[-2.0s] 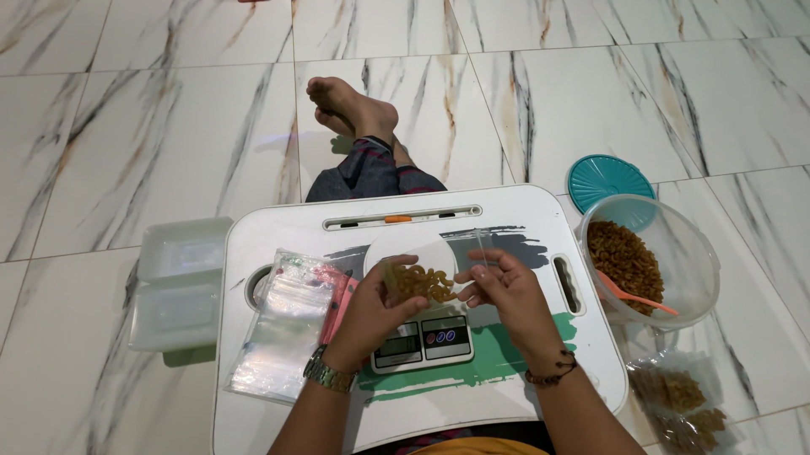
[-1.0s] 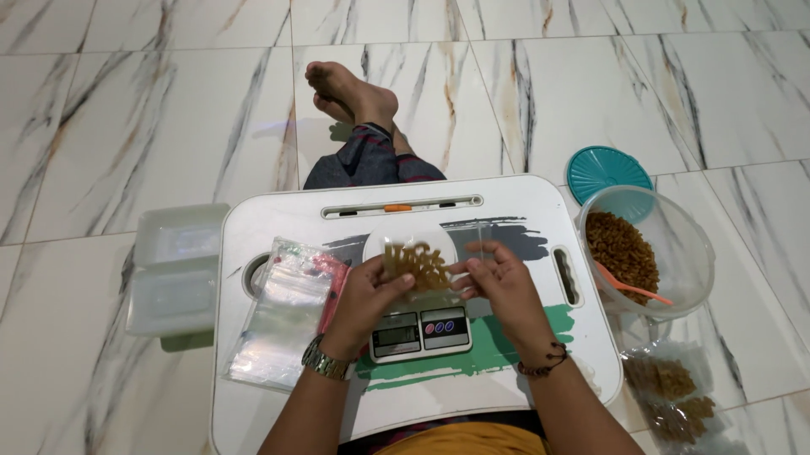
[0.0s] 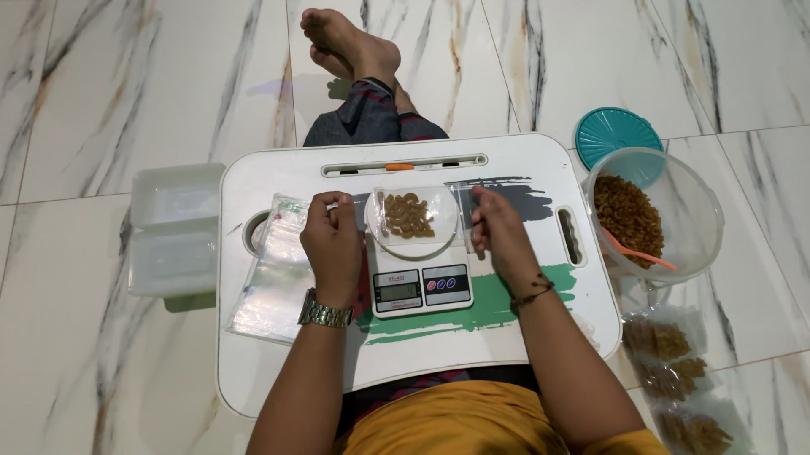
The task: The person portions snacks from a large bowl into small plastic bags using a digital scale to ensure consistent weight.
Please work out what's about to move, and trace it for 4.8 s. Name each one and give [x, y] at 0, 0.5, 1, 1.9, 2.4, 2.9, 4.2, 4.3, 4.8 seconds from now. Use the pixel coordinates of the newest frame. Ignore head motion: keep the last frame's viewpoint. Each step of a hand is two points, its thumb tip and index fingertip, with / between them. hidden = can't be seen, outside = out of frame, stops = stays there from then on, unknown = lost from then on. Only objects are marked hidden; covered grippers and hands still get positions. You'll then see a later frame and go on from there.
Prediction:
small clear bag of snacks: [415, 215] [415, 215] [415, 215] [422, 239] [429, 246] [469, 239] [641, 361] [642, 361] hidden
left hand: [340, 199]/[349, 203] [339, 199]/[351, 202] [339, 198]/[351, 201] [422, 243]/[424, 204] [420, 249]/[426, 215] [414, 242]/[413, 198] [302, 212]/[333, 186] [307, 215]/[337, 187] [318, 231]/[284, 192]
right hand: [485, 198]/[474, 190] [493, 194]/[479, 186] [457, 215]/[464, 195] [469, 221]/[467, 203] [480, 216]/[463, 208] [509, 244]/[507, 228] [665, 335]/[677, 339] [668, 336]/[679, 341] [745, 268]/[773, 256]

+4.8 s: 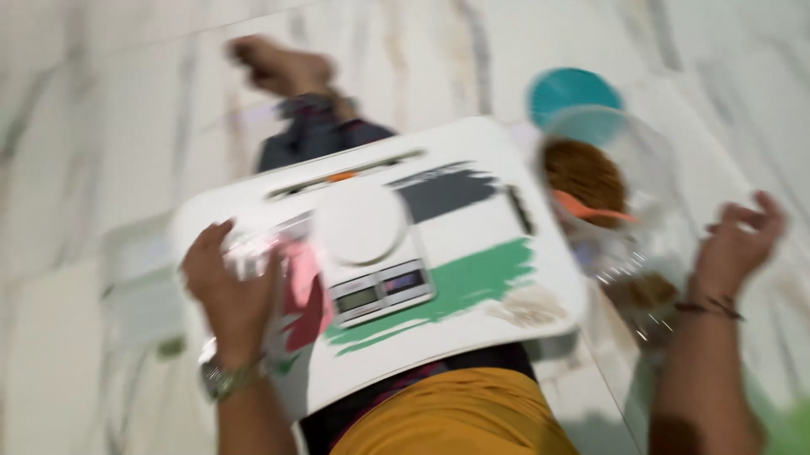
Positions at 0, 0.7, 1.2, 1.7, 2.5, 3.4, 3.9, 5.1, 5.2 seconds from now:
stack of empty clear plastic bags: [251, 257] [227, 286] [285, 251] [303, 249] [242, 280] [240, 293] stops
small clear plastic bag: hidden hidden hidden [321, 240] [391, 210] [363, 236] [330, 235] [356, 234] [356, 234]
left hand: [277, 256]/[235, 225] [299, 260]/[235, 213] [324, 274]/[278, 225] [328, 279]/[290, 229] [285, 259]/[219, 221] [349, 278]/[346, 272] [349, 279]/[341, 273] [340, 272]/[348, 290] [333, 268]/[347, 290]
right hand: [729, 217]/[754, 200] [410, 191]/[413, 156] [329, 237]/[316, 232] [329, 245]/[333, 245] [430, 171]/[427, 179] [379, 262]/[383, 254] [353, 288]/[346, 274] [348, 278]/[354, 284] [349, 277]/[354, 284]

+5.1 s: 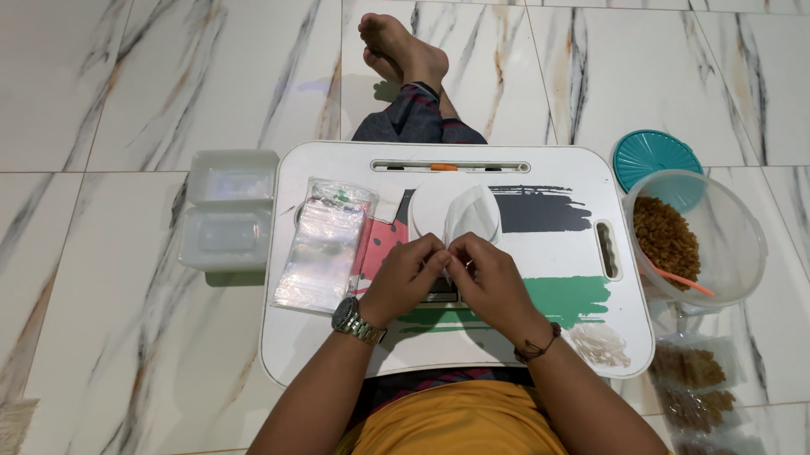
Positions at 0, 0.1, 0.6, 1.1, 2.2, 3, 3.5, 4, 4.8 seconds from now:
small clear plastic bag: [466, 217] [466, 217] [460, 220] [437, 224] [451, 256] [471, 256] [439, 249] [410, 228] [406, 233]
orange plastic scoop: [673, 277] [673, 277] [673, 277] [673, 277] [673, 277] [673, 277] [673, 277] [640, 253] [647, 221]
left hand: [443, 248]/[440, 268] [438, 243]/[440, 267] [434, 242]/[439, 266] [436, 248]/[428, 267] [474, 284]/[459, 227] [465, 266]/[450, 210] [458, 261]/[437, 216] [408, 247]/[404, 191] [390, 230]/[401, 186]
right hand: [448, 256]/[451, 263] [449, 255]/[451, 263] [448, 247]/[449, 270] [456, 243]/[462, 272] [455, 267]/[447, 262] [491, 280]/[488, 235] [519, 243]/[517, 215] [671, 259]/[672, 268] [674, 244]/[665, 254]

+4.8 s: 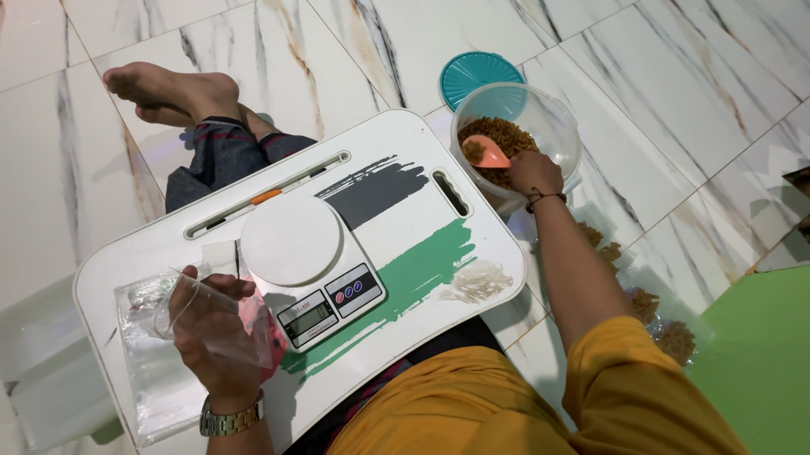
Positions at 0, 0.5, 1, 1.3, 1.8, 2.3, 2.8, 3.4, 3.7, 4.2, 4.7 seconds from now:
small clear plastic bag: [218, 318] [221, 316] [235, 331] [267, 333] [267, 335] [263, 345] [251, 342] [260, 334] stops
orange plastic scoop: [487, 153] [492, 145] [421, 130] [245, 246] [85, 358] [283, 194] [478, 155] [472, 161] stops
left hand: [181, 336]/[193, 269] [183, 334]/[195, 271] [184, 322]/[205, 259] [209, 325]/[247, 258] [220, 316]/[262, 269] [209, 318]/[253, 261] [196, 324]/[243, 263] [204, 320]/[249, 261] [205, 320]/[249, 260] [205, 319]/[249, 261] [198, 327]/[246, 261]
right hand: [518, 162]/[518, 172] [523, 157]/[522, 169] [477, 134]/[485, 144] [350, 204]/[354, 193] [269, 250]/[274, 235] [388, 167]/[388, 160] [520, 169]/[520, 169] [510, 173]/[504, 176] [511, 173]/[507, 177] [507, 167]/[504, 173] [519, 159]/[517, 177]

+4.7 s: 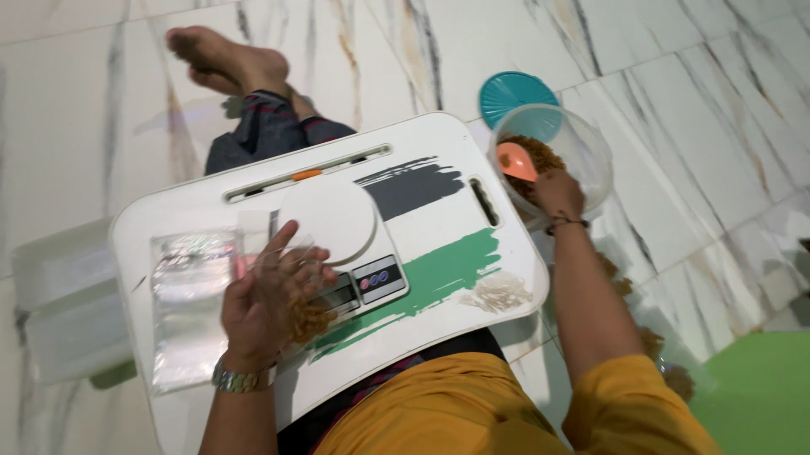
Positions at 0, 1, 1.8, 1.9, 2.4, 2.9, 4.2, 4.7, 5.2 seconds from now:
small clear plastic bag: [301, 297] [293, 300] [287, 302] [287, 303] [290, 293] [299, 293] [309, 247] [314, 249] [311, 256]
orange plastic scoop: [516, 162] [149, 274] [528, 156] [531, 188] [534, 216] stops
left hand: [244, 275]/[292, 222] [260, 264]/[301, 230] [236, 275]/[286, 225] [237, 275]/[285, 225] [232, 262]/[275, 219] [239, 256]/[284, 222] [331, 282]/[321, 291] [321, 278]/[312, 301] [312, 273]/[327, 270]
right hand: [549, 174]/[544, 191] [348, 196]/[336, 187] [562, 168]/[564, 170] [565, 180]/[564, 187] [508, 165]/[513, 165] [331, 304]/[321, 281] [333, 274]/[334, 280] [335, 275]/[352, 307] [337, 271]/[336, 281]

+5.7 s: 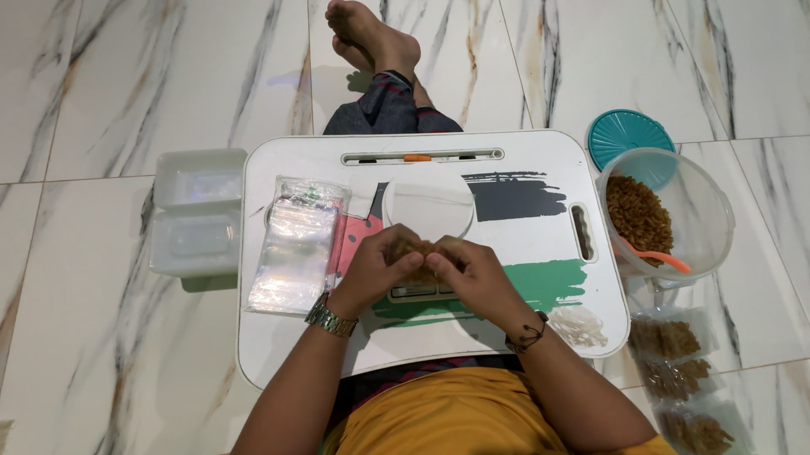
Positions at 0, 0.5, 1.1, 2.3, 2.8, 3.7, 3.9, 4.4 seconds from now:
small clear plastic bag: [424, 230] [424, 233] [480, 191] [433, 204] [433, 204] [433, 204] [433, 206] [455, 218]
left hand: [422, 255]/[422, 254] [418, 252]/[419, 240] [390, 229]/[402, 220] [384, 227]/[401, 218] [385, 228]/[402, 220] [385, 227]/[401, 219] [384, 226]/[400, 219] [402, 234]/[406, 218]
right hand: [430, 256]/[429, 265] [435, 253]/[433, 249] [494, 195]/[489, 183] [491, 204]/[503, 185] [498, 209]/[504, 196] [480, 207]/[491, 191] [455, 223]/[478, 196] [491, 235]/[493, 223]

